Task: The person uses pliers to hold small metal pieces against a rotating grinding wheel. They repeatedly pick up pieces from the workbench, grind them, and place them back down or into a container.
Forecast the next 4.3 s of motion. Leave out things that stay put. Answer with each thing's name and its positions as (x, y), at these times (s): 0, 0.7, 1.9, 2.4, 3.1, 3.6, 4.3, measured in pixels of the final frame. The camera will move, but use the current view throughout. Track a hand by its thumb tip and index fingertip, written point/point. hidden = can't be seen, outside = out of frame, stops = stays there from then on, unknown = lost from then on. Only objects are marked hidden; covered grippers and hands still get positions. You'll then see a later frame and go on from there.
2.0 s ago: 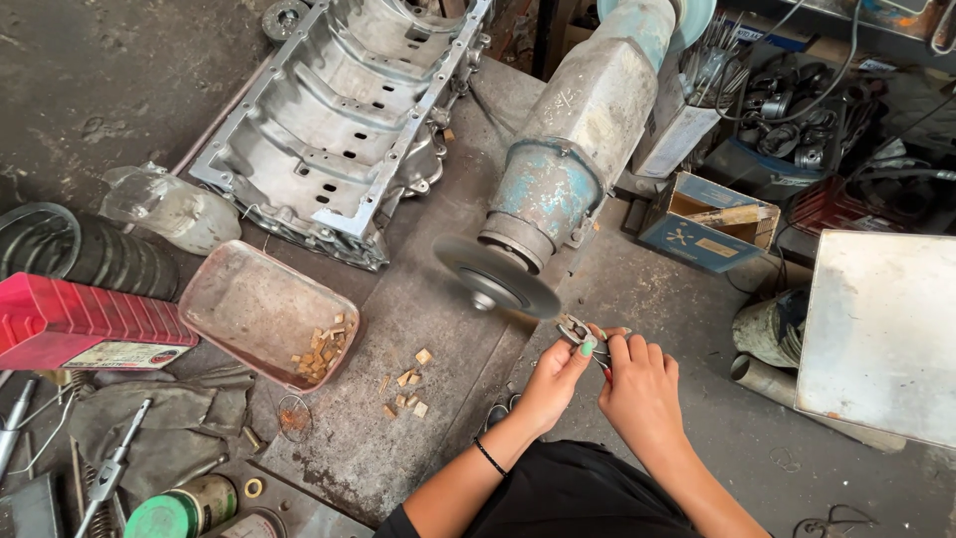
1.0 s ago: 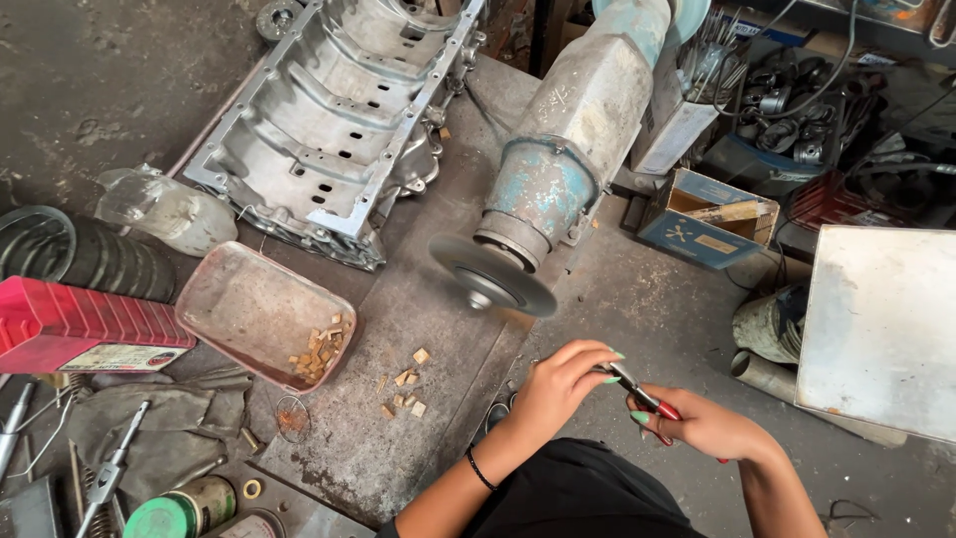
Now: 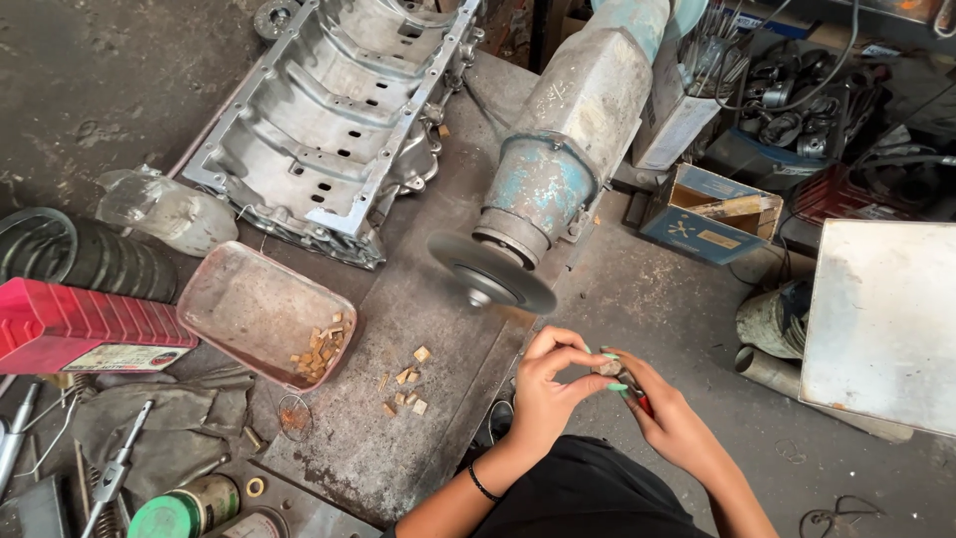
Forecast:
red-handled pliers: (635, 393) (628, 380) (618, 378) (625, 379) (606, 373) (600, 351) (593, 339)
small square metal piece: (609, 366) (611, 359) (604, 354) (608, 356) (581, 336) (574, 309) (556, 316)
left hand: (614, 376)/(607, 360) (604, 370)/(584, 344) (596, 366)/(570, 361) (602, 369)/(581, 338) (609, 363)/(613, 348) (601, 342)/(619, 328) (590, 341)/(619, 339)
right hand: (630, 399)/(609, 354) (620, 385)/(602, 349) (610, 384)/(597, 360) (625, 385)/(608, 360) (603, 389)/(602, 350) (603, 359)/(608, 346) (604, 346)/(631, 332)

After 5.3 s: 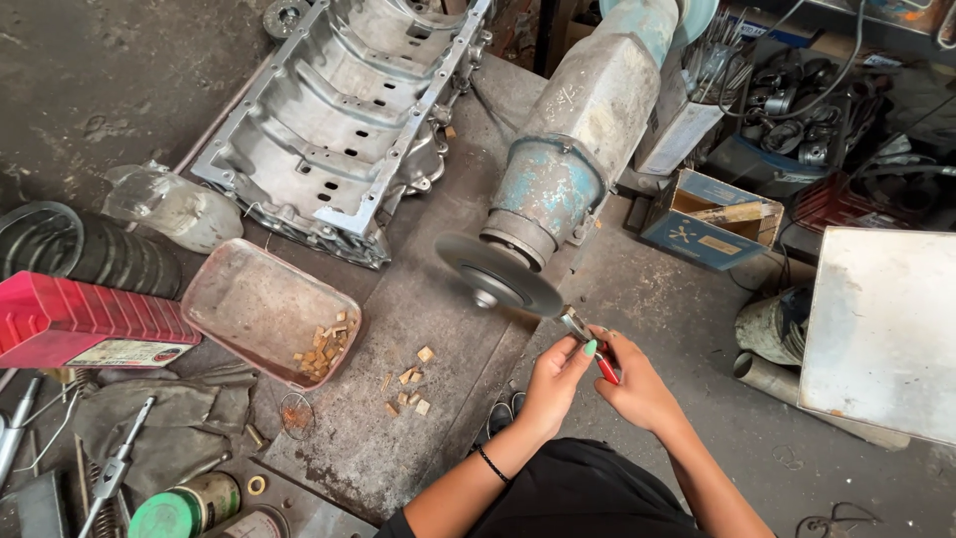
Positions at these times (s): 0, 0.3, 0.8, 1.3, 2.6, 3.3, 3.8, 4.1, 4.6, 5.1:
red-handled pliers: (596, 353) (593, 350) (593, 351) (592, 353) (600, 397) (458, 472) (421, 493) (436, 498) (471, 449) (483, 429)
small square metal piece: (566, 312) (555, 313) (553, 318) (552, 318) (570, 373) (375, 511) outside hidden hidden hidden
left hand: (591, 345)/(599, 327) (589, 342)/(595, 322) (589, 347)/(601, 331) (587, 347)/(598, 332) (579, 405)/(586, 367) (403, 514)/(373, 496) outside outside (426, 430)/(401, 413) (431, 412)/(411, 394)
right hand: (599, 383)/(587, 333) (601, 382)/(590, 340) (607, 380)/(585, 329) (606, 380)/(582, 332) (594, 427)/(578, 418) (459, 495)/(441, 491) (428, 521)/(401, 518) (441, 521)/(419, 516) (477, 472)/(453, 466) (487, 452)/(464, 439)

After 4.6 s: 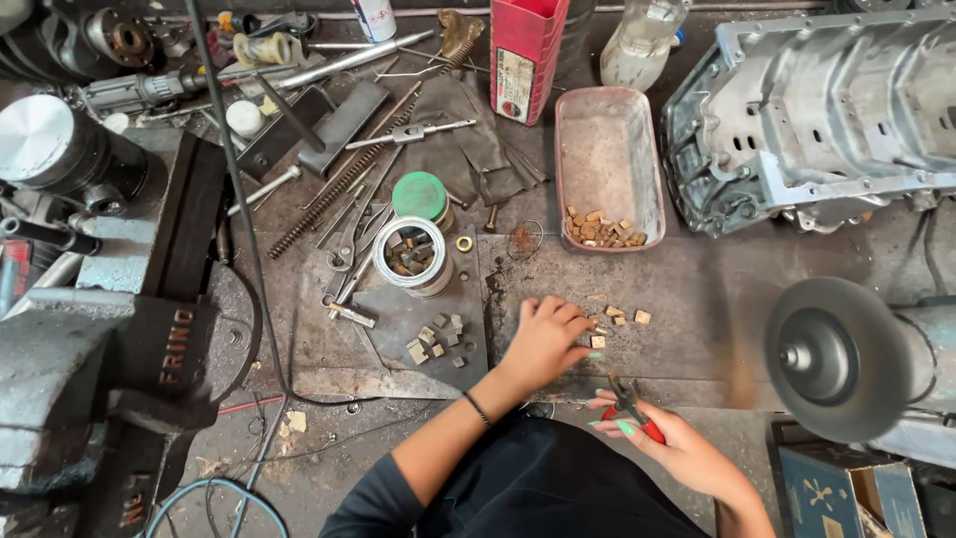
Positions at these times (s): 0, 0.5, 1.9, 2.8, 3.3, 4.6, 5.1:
red-handled pliers: (632, 412) (648, 413) (611, 360) (613, 373) (625, 364) (755, 489) (785, 483)
small square metal piece: (597, 342) hidden (592, 321) (607, 345) (632, 362) (769, 456) (789, 446)
left hand: (590, 355)/(591, 326) (601, 350)/(611, 325) (597, 335)/(579, 310) (609, 353)/(602, 331) (635, 369)/(632, 349) (793, 512)/(809, 499) (840, 486)/(842, 516)
right hand: (623, 430)/(598, 402) (638, 429)/(619, 398) (590, 368)/(570, 352) (591, 376)/(594, 382) (615, 374)/(584, 346) (708, 490)/(745, 463) (751, 478)/(771, 479)

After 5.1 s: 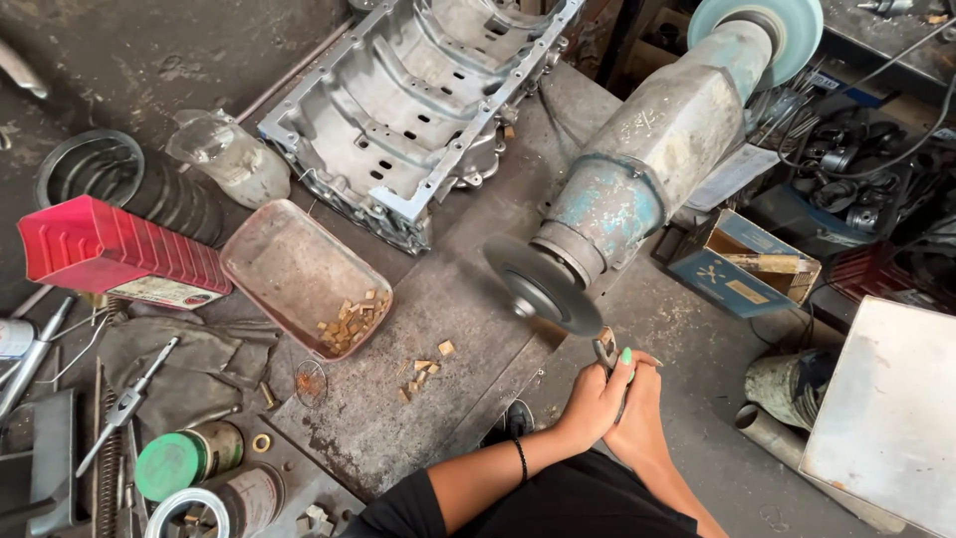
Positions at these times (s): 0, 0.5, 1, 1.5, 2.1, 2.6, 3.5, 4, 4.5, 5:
red-handled pliers: (615, 374) (615, 378) (609, 374) (603, 373) (623, 386) (594, 362) stops
small square metal piece: (605, 335) (601, 339) (597, 339) (590, 340) (620, 380) (588, 339) stops
left hand: (629, 355)/(654, 366) (629, 355)/(656, 369) (623, 353)/(648, 362) (617, 352)/(641, 360) (642, 381)/(656, 372) (601, 351)/(604, 366) (607, 348)/(618, 369) (602, 352)/(616, 366) (612, 347)/(630, 359) (604, 358)/(616, 371)
right hand: (603, 385)/(616, 369) (603, 388)/(614, 360) (593, 387)/(607, 369) (589, 385)/(602, 372) (594, 392)/(614, 371) (575, 380)/(591, 350) (578, 377)/(591, 357) (582, 387)/(597, 360) stops

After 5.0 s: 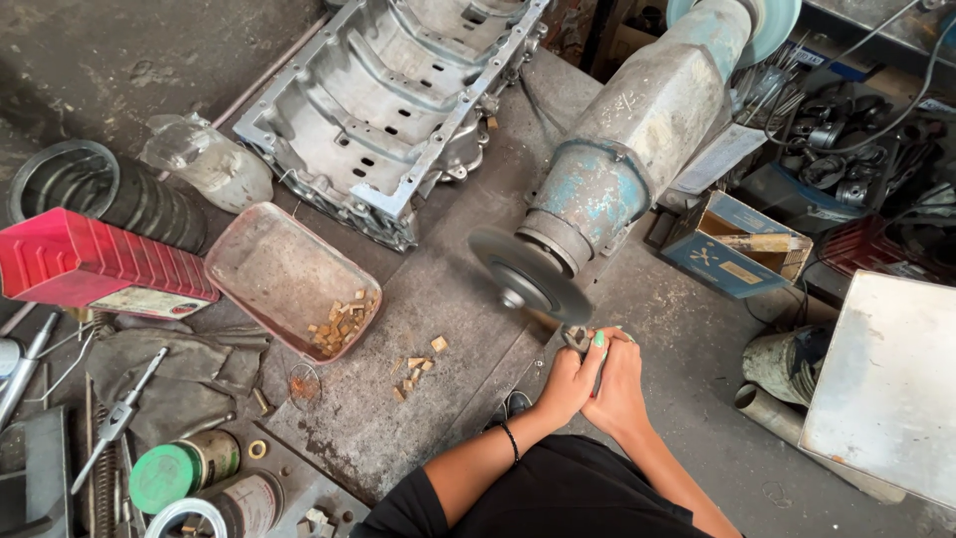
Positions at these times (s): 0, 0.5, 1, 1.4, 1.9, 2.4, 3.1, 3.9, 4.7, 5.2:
red-handled pliers: (589, 353) (608, 369) (598, 355) (590, 347) (587, 349) (588, 353) (608, 361) (604, 360) (596, 381) (575, 383)
small square metal piece: (574, 332) (607, 360) (594, 333) (581, 323) (574, 327) (572, 330) (567, 324) (561, 326) (593, 318) (574, 323)
left hand: (595, 345)/(609, 358) (631, 356)/(645, 353) (617, 343)/(633, 340) (601, 336)/(618, 346) (608, 331)/(624, 348) (607, 330)/(620, 349) (619, 334)/(641, 351) (614, 334)/(635, 347) (617, 384)/(592, 386) (588, 386)/(568, 395)
right hand: (580, 375)/(590, 352) (591, 377)/(603, 361) (584, 372)/(599, 343) (580, 374)/(595, 348) (576, 379)/(589, 348) (580, 386)/(591, 352) (619, 393)/(642, 359) (616, 389)/(639, 358) (598, 433)/(584, 436) (573, 433)/(554, 428)

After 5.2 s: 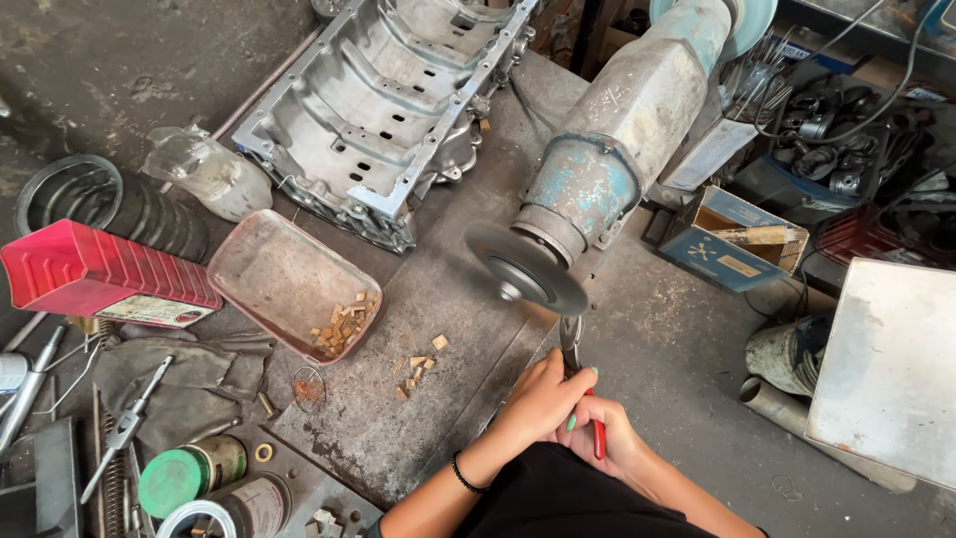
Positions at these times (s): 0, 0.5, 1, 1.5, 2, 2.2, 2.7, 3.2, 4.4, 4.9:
red-handled pliers: (575, 374) (573, 372) (560, 373) (616, 406) (624, 445) (622, 443) (621, 441) (613, 433) (603, 421) (613, 363)
small square metal piece: (572, 315) (570, 316) (554, 315) (580, 354) (590, 413) (590, 415) (578, 401) (575, 399) (560, 407) (589, 330)
left hand: (588, 375)/(568, 386) (582, 372)/(565, 382) (571, 371)/(559, 387) (597, 399)/(596, 360) (597, 438)/(609, 405) (594, 428)/(608, 408) (579, 407)/(588, 393) (576, 403)/(580, 390) (594, 428)/(584, 401) (609, 352)/(618, 336)
right hand: (575, 424)/(556, 419) (567, 420)/(540, 413) (558, 421)/(530, 421) (640, 468)/(586, 430) (624, 481)/(595, 466) (614, 474)/(592, 466) (626, 474)/(578, 433) (613, 462)/(573, 437) (597, 428)/(589, 420) (624, 377)/(620, 351)

